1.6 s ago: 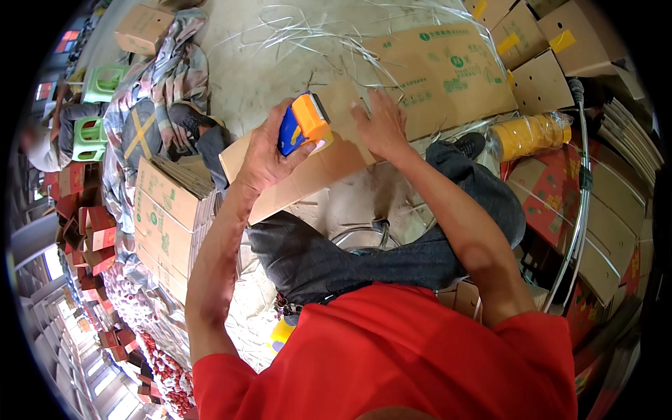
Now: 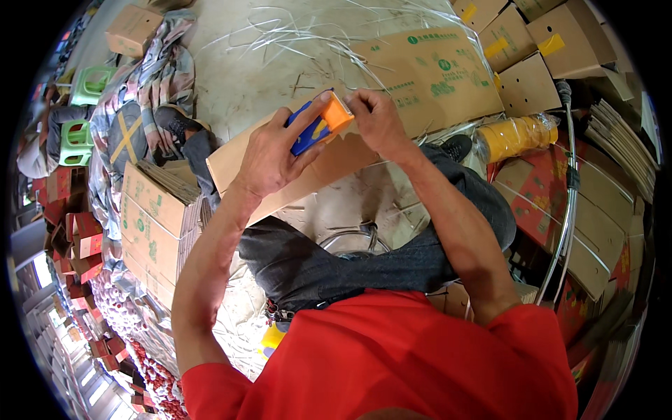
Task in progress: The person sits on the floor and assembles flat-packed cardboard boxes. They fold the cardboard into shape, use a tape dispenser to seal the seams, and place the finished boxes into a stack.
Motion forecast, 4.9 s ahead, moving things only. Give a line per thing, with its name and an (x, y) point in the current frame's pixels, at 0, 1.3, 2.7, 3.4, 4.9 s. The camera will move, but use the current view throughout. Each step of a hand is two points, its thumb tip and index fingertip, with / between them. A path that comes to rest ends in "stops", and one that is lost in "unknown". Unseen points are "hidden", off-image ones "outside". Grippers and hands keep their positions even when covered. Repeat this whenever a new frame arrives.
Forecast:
brown cardboard box with green print: (294, 163) (300, 161) (338, 163) (289, 159) (283, 154)
blue and orange tape dispenser: (318, 123) (320, 132) (341, 140) (295, 136) (291, 132)
left hand: (319, 149)/(326, 96) (317, 143)/(327, 116) (339, 146)/(344, 136) (314, 152)/(318, 143) (313, 137)/(312, 136)
right hand: (352, 97)/(355, 109) (383, 114)/(379, 121) (355, 111)/(348, 116) (349, 117)/(355, 116) (331, 114)/(342, 108)

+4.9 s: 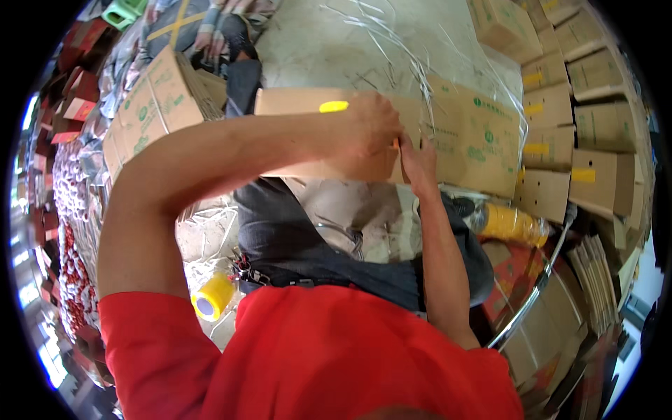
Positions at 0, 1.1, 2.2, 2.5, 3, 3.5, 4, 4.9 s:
brown cardboard box with green print: (336, 136) (393, 151) (367, 123) (386, 129) (394, 131) (408, 127) (411, 130) (404, 144)
blue and orange tape dispenser: (362, 124) (288, 151) (247, 121) (270, 116) (261, 113) (193, 164) (230, 217) (226, 224)
left hand: (379, 141)/(377, 139) (306, 151)/(327, 121) (273, 127)/(286, 118) (300, 127)/(309, 123) (300, 126)/(298, 126) (222, 177)/(196, 154) (251, 223)/(234, 210) (327, 130)/(322, 127)
right hand: (401, 131)/(407, 131) (453, 146)/(458, 153) (442, 109)/(464, 107) (455, 119)/(473, 119) (457, 118)/(467, 121) (478, 124)/(474, 131) (483, 128)/(478, 138) (493, 146)/(491, 148)

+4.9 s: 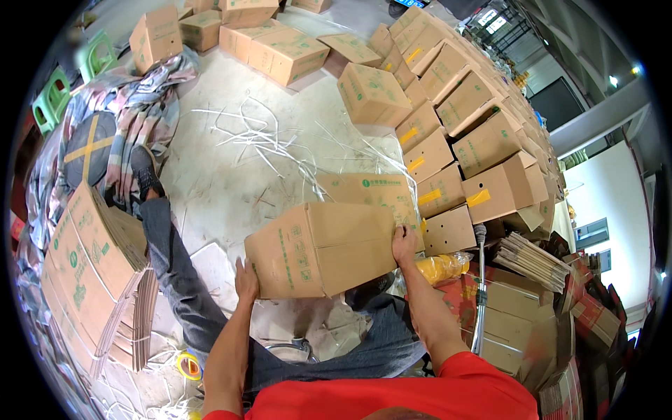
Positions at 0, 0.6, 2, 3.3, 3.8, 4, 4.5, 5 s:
brown cardboard box with green print: (320, 250) (313, 262) (286, 36) stops
brown cardboard box with green print: (373, 194) (373, 194) (373, 194) (375, 212) (374, 214) (372, 216) (376, 202) (373, 202)
left hand: (250, 259)/(243, 256) (270, 328)/(258, 303) (208, 328)/(198, 313) (224, 335)/(210, 321) stops
right hand: (399, 225)/(397, 226) (378, 238)/(372, 237) (341, 271)/(342, 260) (345, 265)/(347, 261) (340, 253)/(341, 250) (340, 254)/(341, 253) (350, 238)/(351, 236) (353, 245)/(367, 233)

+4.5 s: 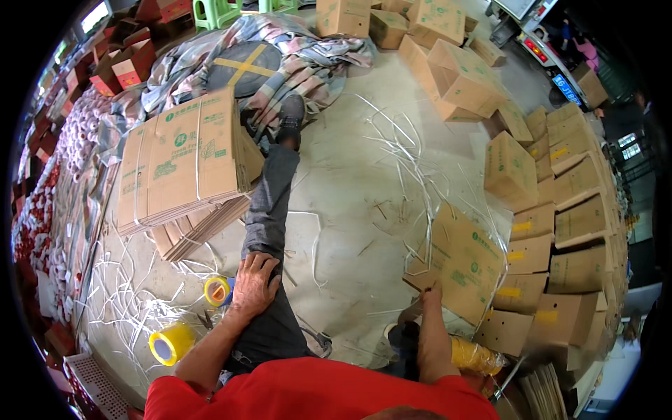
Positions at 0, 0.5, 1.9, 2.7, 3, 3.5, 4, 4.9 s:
brown cardboard box with green print: (462, 262) (459, 262) (496, 256) (294, 399) (308, 358) (338, 345) (332, 347) (382, 304)
left hand: (276, 279)/(276, 262) (275, 280)/(277, 264) (305, 288)/(307, 269) (351, 279)/(359, 276) (364, 274)/(367, 272) (367, 271)/(369, 268) (367, 272)/(369, 267) (366, 265)/(367, 259)
right hand: (423, 279)/(424, 279) (422, 286)/(439, 284) (527, 252)/(534, 230) (514, 251)/(511, 251) (430, 299)/(435, 289) (464, 288)/(464, 295) (453, 290)/(453, 288) (485, 279)/(495, 275)

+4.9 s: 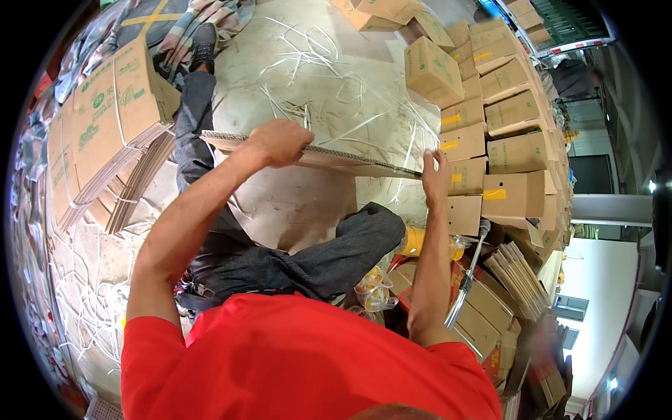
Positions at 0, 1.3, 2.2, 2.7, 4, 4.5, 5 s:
brown cardboard box with green print: (320, 160) (315, 179) (308, 174) (327, 172) (299, 148) (317, 149) (314, 156)
left hand: (297, 152)/(297, 147) (265, 207)/(270, 188) (227, 195)/(235, 186) (257, 224)/(261, 200) (233, 123)/(230, 112) (276, 133)/(279, 120) (299, 202)/(278, 179)
right hand: (425, 152)/(435, 151) (419, 144)/(424, 150) (418, 134)/(418, 135) (411, 144)/(413, 142) (376, 158)/(384, 155) (348, 171)/(364, 159) (348, 154)/(340, 153)

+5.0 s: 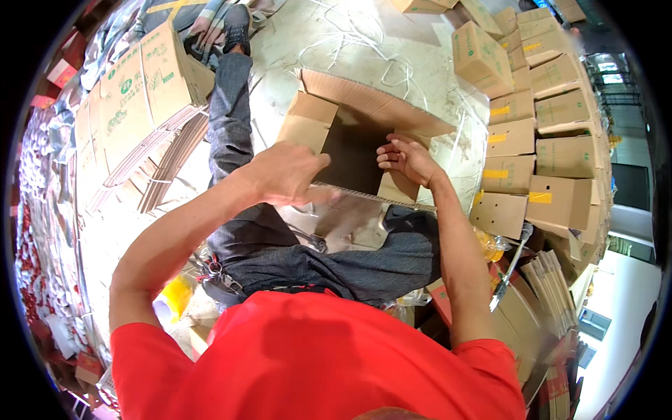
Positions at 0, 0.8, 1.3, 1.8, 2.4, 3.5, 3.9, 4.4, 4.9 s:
brown cardboard box with green print: (357, 142) (360, 138) (361, 135) (361, 139) (363, 139) (363, 136) (369, 141) (370, 142) (375, 149)
white plastic strap: (229, 212) (229, 212) (252, 148) (257, 172) (259, 171) (277, 168) (277, 151) (237, 68) (240, 72)
left hand: (338, 193)/(318, 165) (323, 94)/(305, 90) (292, 69)/(294, 74) (282, 112)/(286, 104) (277, 127)/(281, 133) (278, 171)/(279, 145) (253, 133)/(259, 131) (205, 29)/(193, 16) (293, 103)/(309, 83)
right hand: (393, 141)/(385, 138) (408, 163)/(417, 159) (409, 162)/(417, 156) (413, 162)/(419, 156) (428, 165)/(431, 160) (434, 163)/(436, 159) (445, 168)/(442, 163) (443, 170)/(443, 166) (454, 178)/(443, 175)

